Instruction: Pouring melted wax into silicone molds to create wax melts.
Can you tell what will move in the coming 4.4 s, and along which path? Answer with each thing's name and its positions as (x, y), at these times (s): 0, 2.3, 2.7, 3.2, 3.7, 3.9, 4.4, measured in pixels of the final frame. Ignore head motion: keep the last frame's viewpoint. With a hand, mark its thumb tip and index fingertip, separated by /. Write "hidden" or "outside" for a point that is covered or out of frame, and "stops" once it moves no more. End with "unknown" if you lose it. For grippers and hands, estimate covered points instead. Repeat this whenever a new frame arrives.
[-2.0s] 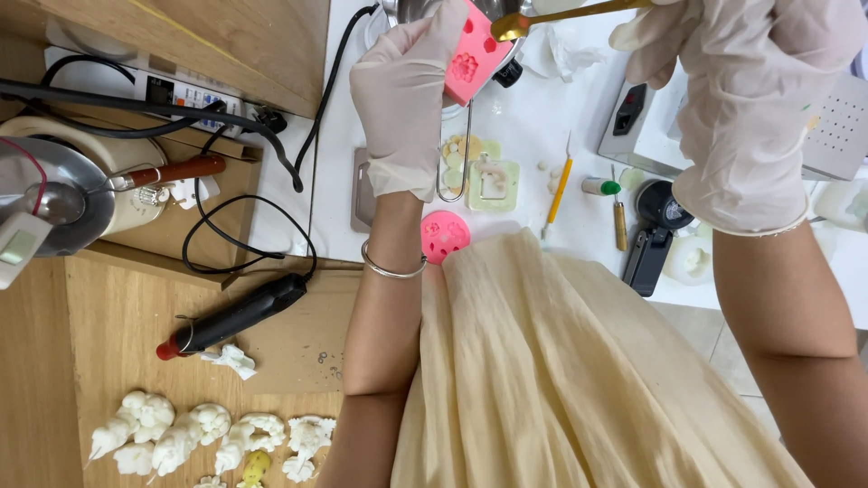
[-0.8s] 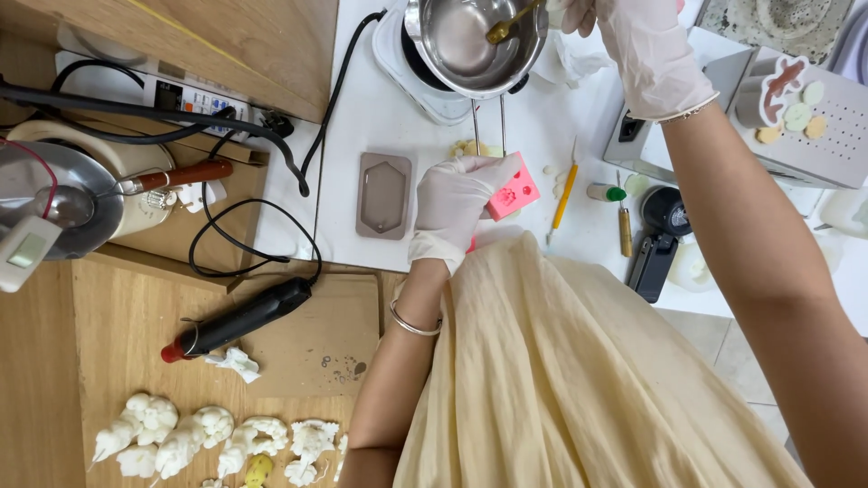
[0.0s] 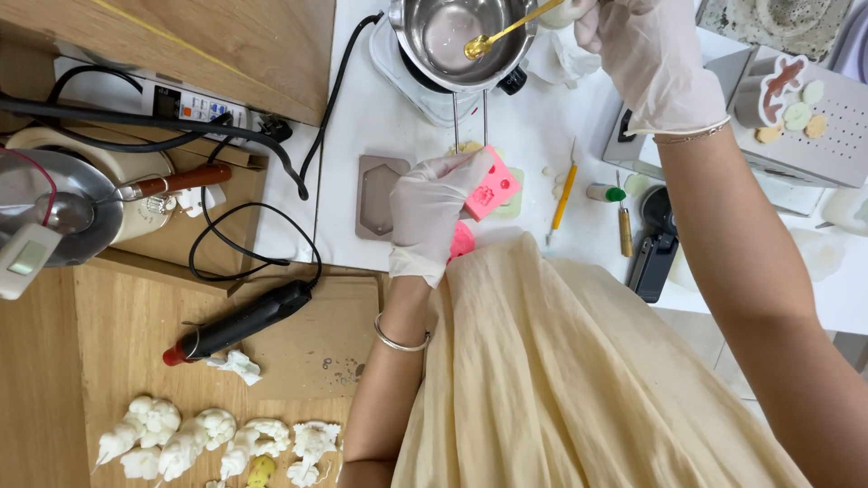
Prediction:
square pink silicone mold: (491, 186) (553, 129) stops
long gold spoon: (522, 22) hidden (815, 166) (799, 165) (604, 59) (572, 40) (549, 48)
steel melting pot with wire handle: (462, 33) (462, 33) (462, 33) (462, 33) (457, 26) (468, 21) (489, 17)
left hand: (482, 155)/(479, 155) (583, 157)/(554, 101) (563, 157)/(564, 99) (567, 177)/(547, 130) (478, 126)/(482, 134) (491, 118)/(500, 143) (497, 132)/(496, 159)

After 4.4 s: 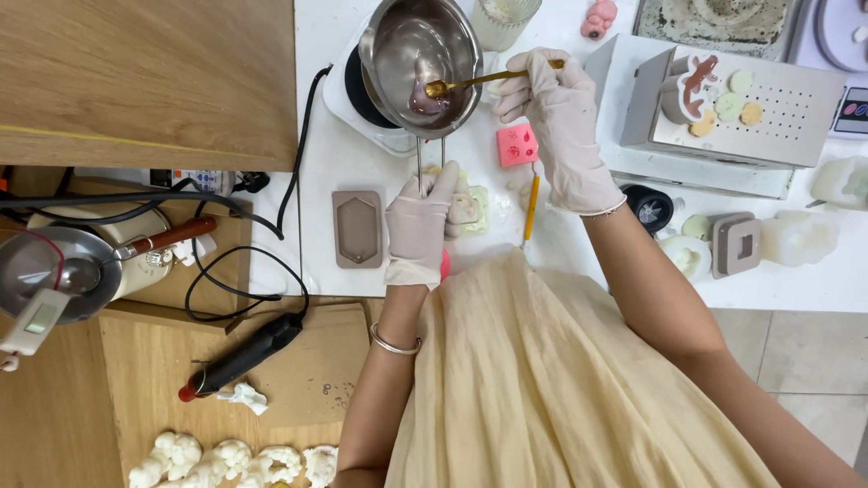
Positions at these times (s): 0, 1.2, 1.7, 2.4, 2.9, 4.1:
long gold spoon: (491, 77) (590, 175) (588, 175) (582, 174) (589, 178) (588, 163)
steel melting pot with wire handle: (420, 65) (390, 78) (391, 80) (388, 81) (386, 83) (397, 80)
left hand: (453, 166)/(457, 191) (432, 157)/(446, 181) (431, 159)/(438, 184) (430, 161)/(436, 185) (428, 159)/(430, 186) (435, 166)/(433, 192)
right hand: (537, 55)/(520, 64) (639, 183)/(620, 182) (632, 183)/(611, 180) (618, 187)/(603, 181) (615, 195)/(609, 186) (623, 192)/(612, 180)

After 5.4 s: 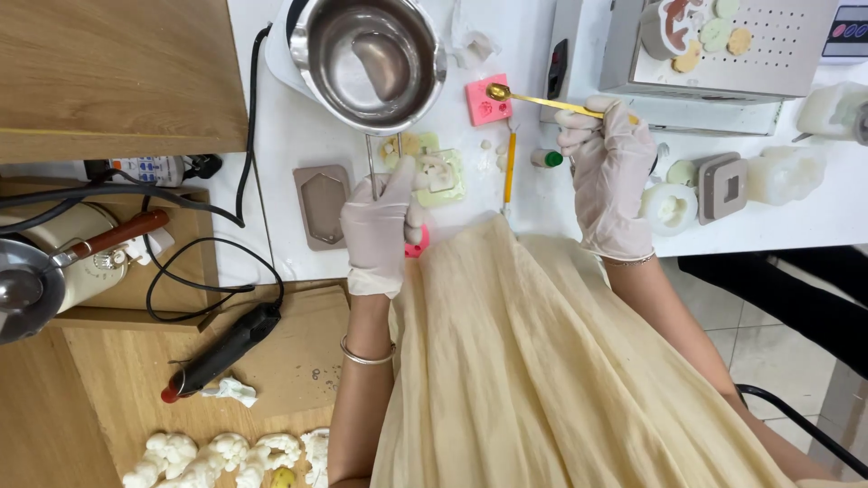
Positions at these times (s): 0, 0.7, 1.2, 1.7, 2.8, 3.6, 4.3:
square pink silicone mold: (488, 100) (488, 100) (488, 100) (496, 88) (459, 98) (448, 101) (459, 97)
long gold spoon: (557, 104) (562, 111) (581, 98) (594, 97) (545, 104) (512, 97) (535, 110)
steel melting pot with wire handle: (369, 58) (325, 52) (321, 32) stops
left hand: (410, 162)/(418, 198) (375, 149)/(392, 174) (388, 153)/(289, 133) (518, 139)/(490, 85) (470, 123)/(439, 64) (454, 183)/(440, 158) (463, 118)/(444, 57)
right hand: (621, 102)/(594, 103) (620, 114)/(593, 113) (649, 107)/(618, 106) (663, 107)/(633, 105) (606, 105)/(578, 107) (567, 96)/(543, 97) (588, 113)/(564, 112)

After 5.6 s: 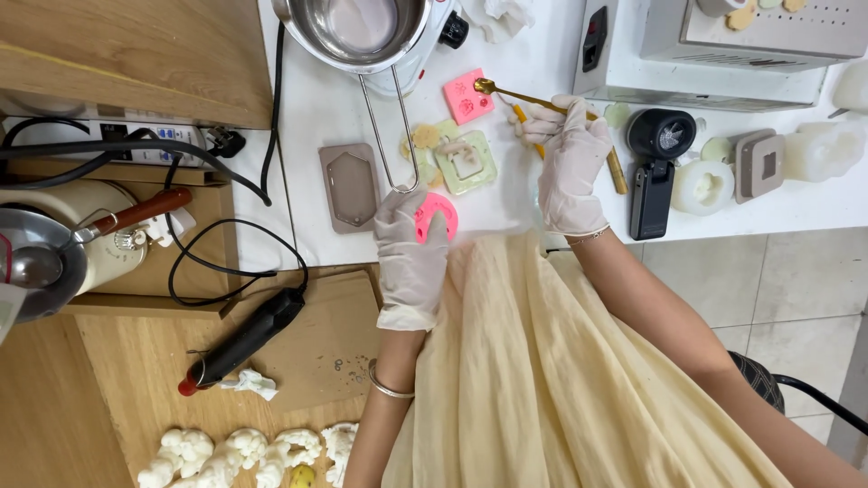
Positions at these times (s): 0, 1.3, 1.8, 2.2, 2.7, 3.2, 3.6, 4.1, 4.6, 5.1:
long gold spoon: (533, 99) (406, 3) (478, 1) (543, 68) (534, 90) (521, 95) (532, 32) (450, 5) (538, 31) (538, 84)
steel melting pot with wire handle: (355, 14) (373, 16) (372, 16) (361, 22) (362, 26) (362, 29) (365, 22) (378, 12) (355, 14) (356, 21)
left hand: (438, 216)/(421, 191) (414, 102)/(421, 129) (413, 100)/(419, 131) (401, 96)/(415, 126) (400, 97)/(413, 125) (401, 98)/(413, 126) (407, 98)/(413, 130) (414, 101)/(417, 129) (396, 93)/(405, 124) (397, 94)/(410, 122)
right hand: (580, 100)/(558, 104) outside outside (603, 59)/(579, 64) (582, 82)/(564, 87) (552, 101)/(540, 97) (594, 46)/(573, 37) outside (606, 16)/(578, 24) (592, 71)/(568, 80)

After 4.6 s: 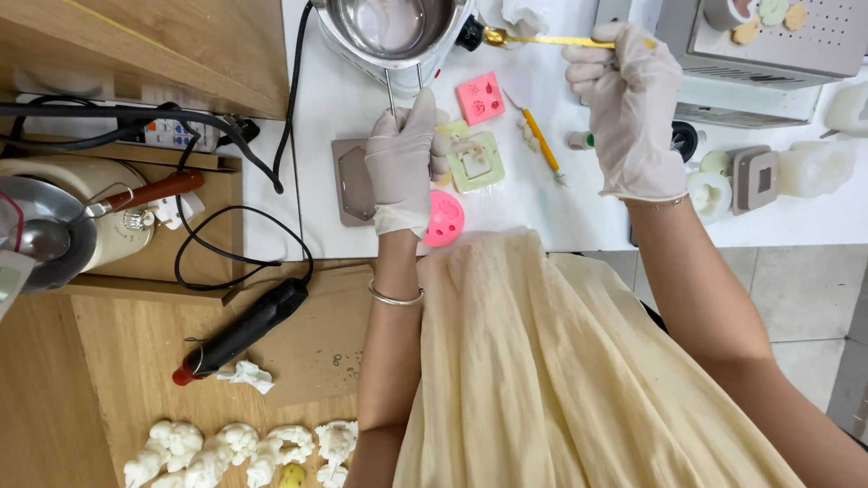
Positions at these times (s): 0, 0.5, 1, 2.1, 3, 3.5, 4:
long gold spoon: (562, 41) (556, 93) (547, 92) (538, 92) (549, 70) (556, 57) (505, 167)
steel melting pot with wire handle: (391, 14) (390, 20) (393, 26) (395, 37) (410, 42) (392, 68) hidden
left hand: (424, 92)/(430, 122) (424, 93)/(434, 121) (424, 93)/(431, 123) (425, 94)/(430, 125) (433, 101)/(433, 129) (414, 93)/(421, 122) (412, 105)/(423, 119)
right hand: (628, 29)/(601, 36) (609, 82)/(585, 90) (588, 86)/(570, 90) (564, 102)/(558, 93) (515, 2)/(492, 25) (607, 42)/(599, 62) (557, 149)/(533, 156)

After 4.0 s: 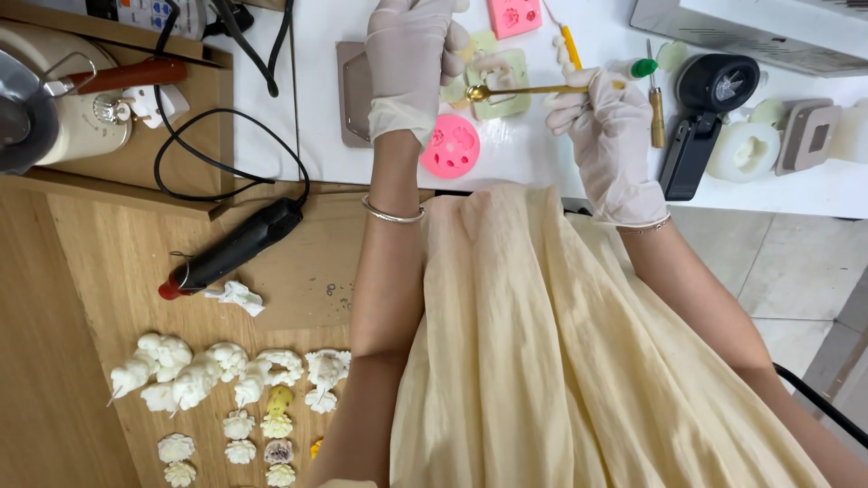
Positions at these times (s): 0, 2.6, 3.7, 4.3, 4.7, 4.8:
long gold spoon: (540, 89) hidden (494, 133) (469, 160) (457, 168) (454, 170)
left hand: outside/(453, 15) outside/(445, 7) (431, 12)/(440, 31) stops
right hand: (604, 71)/(574, 78) outside (534, 114)/(515, 122) (493, 167)/(492, 158) (475, 189)/(468, 175) (471, 197)/(462, 178)

